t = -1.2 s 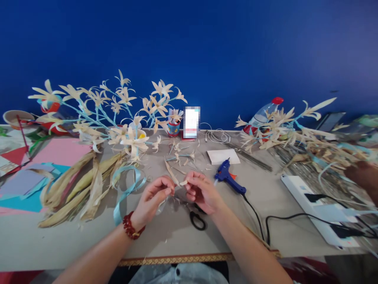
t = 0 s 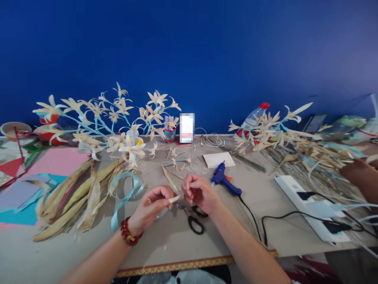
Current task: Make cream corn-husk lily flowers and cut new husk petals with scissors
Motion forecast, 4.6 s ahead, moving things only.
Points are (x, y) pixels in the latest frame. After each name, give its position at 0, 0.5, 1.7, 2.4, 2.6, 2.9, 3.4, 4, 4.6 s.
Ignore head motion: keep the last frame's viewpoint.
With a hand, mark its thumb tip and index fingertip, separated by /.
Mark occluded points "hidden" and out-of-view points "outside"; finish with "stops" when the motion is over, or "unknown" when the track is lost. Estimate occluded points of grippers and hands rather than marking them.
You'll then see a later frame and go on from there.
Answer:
black-handled scissors: (191, 215) (191, 215) (191, 215) (191, 215) (189, 216) (189, 216) (197, 213) (182, 213) (183, 213)
small cream husk petal: (174, 199) (172, 187) hidden hidden hidden hidden hidden hidden hidden
cream husk strip for a petal: (169, 179) (169, 179) (169, 179) (157, 181) (159, 182) (158, 183) (157, 182) (158, 185) (160, 184)
left hand: (170, 200)/(170, 204) (168, 189)/(170, 186) (163, 184)/(164, 183) (164, 185)/(164, 191) (165, 185)/(165, 191) (165, 186)/(165, 192) (163, 185)/(161, 188) (167, 187)/(166, 191) (167, 187)/(166, 191)
right hand: (187, 187)/(186, 190) (185, 177)/(184, 179) (177, 190)/(176, 191) (188, 218)/(191, 210) (200, 227)/(199, 218) (204, 225)/(202, 220) (202, 222)/(204, 220) (181, 222)/(186, 222) (180, 221)/(189, 223)

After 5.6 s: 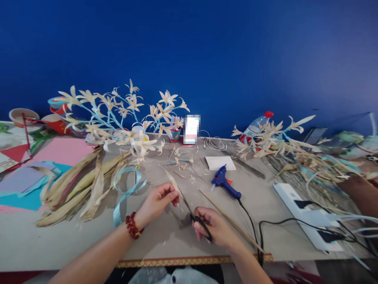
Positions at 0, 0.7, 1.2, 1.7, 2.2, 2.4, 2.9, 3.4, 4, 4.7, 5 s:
black-handled scissors: (193, 215) (192, 215) (192, 214) (194, 213) (186, 203) (186, 209) (183, 209) (184, 210) (185, 210) (188, 211) (188, 210)
left hand: (181, 191)/(179, 199) (180, 192)/(177, 199) (179, 191)/(175, 197) (177, 191)/(173, 199) (175, 187)/(173, 190) stops
right hand: (190, 223)/(199, 225) (188, 224)/(199, 226) (190, 223)/(200, 225) (190, 224)/(203, 222) (185, 210)/(190, 212) (185, 220)/(191, 218) (183, 221)/(187, 220) (182, 219)/(189, 220) (181, 219)/(191, 221) (182, 222)/(195, 221) (182, 221)/(197, 220)

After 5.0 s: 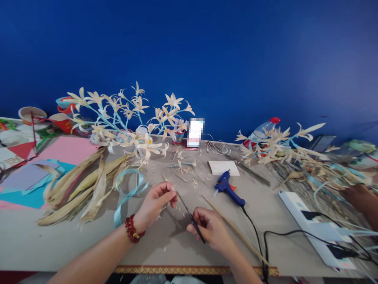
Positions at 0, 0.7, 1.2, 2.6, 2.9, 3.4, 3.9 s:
black-handled scissors: (191, 216) (191, 216) (190, 215) (192, 200) (204, 198) (193, 210) (189, 218)
cream husk strip for a petal: (171, 188) (172, 189) (172, 189) (183, 209) (184, 204) (176, 193) (173, 192)
left hand: (176, 191)/(173, 195) (176, 191)/(174, 197) (178, 192)/(175, 197) (185, 213)/(185, 211) (183, 203)/(184, 195) (179, 196)/(177, 201) (177, 194)/(175, 199)
right hand: (184, 227)/(199, 227) (185, 228)/(198, 227) (184, 226)/(197, 226) (182, 210)/(190, 202) (190, 205)/(197, 202) (188, 217)/(191, 215) (185, 228)/(192, 227)

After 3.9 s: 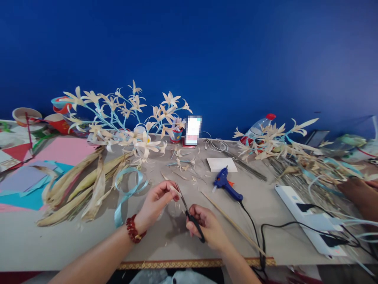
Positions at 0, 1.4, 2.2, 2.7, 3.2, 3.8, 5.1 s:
black-handled scissors: (188, 213) (193, 217) (193, 215) (198, 207) (194, 219) stops
cream husk strip for a petal: (172, 189) (176, 194) (177, 196) (178, 198) (178, 197) (175, 187) (176, 188)
left hand: (176, 190)/(175, 195) (181, 196)/(176, 200) (183, 199)/(178, 202) (182, 198)/(179, 202) (179, 194)/(177, 201) (173, 190)/(175, 180) (174, 189)/(176, 194)
right hand: (185, 223)/(192, 222) (193, 229)/(199, 226) (190, 226)/(203, 224) (193, 217)/(203, 215) (200, 226)/(201, 216) (179, 184)/(182, 192) (180, 187)/(180, 191)

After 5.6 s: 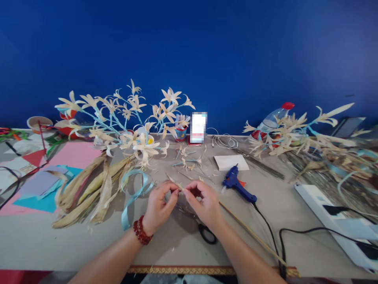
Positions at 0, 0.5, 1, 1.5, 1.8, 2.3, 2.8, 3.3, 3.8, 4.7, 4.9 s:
right hand: (185, 190)/(185, 192) (194, 186)/(192, 186) (194, 186)/(191, 187) (194, 185)/(192, 187) (187, 192)/(185, 194) (186, 193)/(184, 195) (186, 192)/(184, 194) (185, 193)/(185, 195) (186, 193)/(185, 195) (185, 191)/(185, 195) (184, 191)/(185, 194)

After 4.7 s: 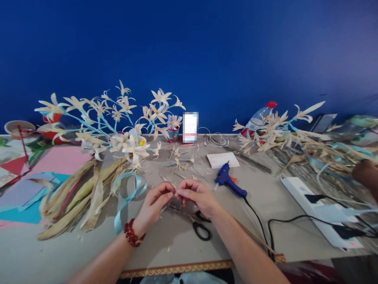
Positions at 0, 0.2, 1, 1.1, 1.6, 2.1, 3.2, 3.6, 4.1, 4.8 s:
cream husk strip for a petal: (176, 194) (176, 194) (176, 194) (175, 194) (175, 193) (176, 193) (178, 203) (175, 201) (190, 178) (205, 162)
left hand: (173, 193)/(174, 196) (173, 195)/(173, 198) (173, 194)/(173, 195) (174, 196)/(173, 197) (172, 195)/(173, 194) (172, 193)/(173, 192) (176, 201)/(173, 205) (174, 201)/(171, 204) (176, 200)/(174, 204) (180, 203)/(177, 212)
right hand: (178, 191)/(178, 194) (177, 190)/(179, 193) (177, 190)/(180, 194) (176, 192)/(179, 196) (180, 188)/(183, 193) (179, 188)/(181, 193) (180, 199)/(180, 199) (186, 188)/(187, 190) (193, 180)/(193, 182) (204, 166)/(200, 162)

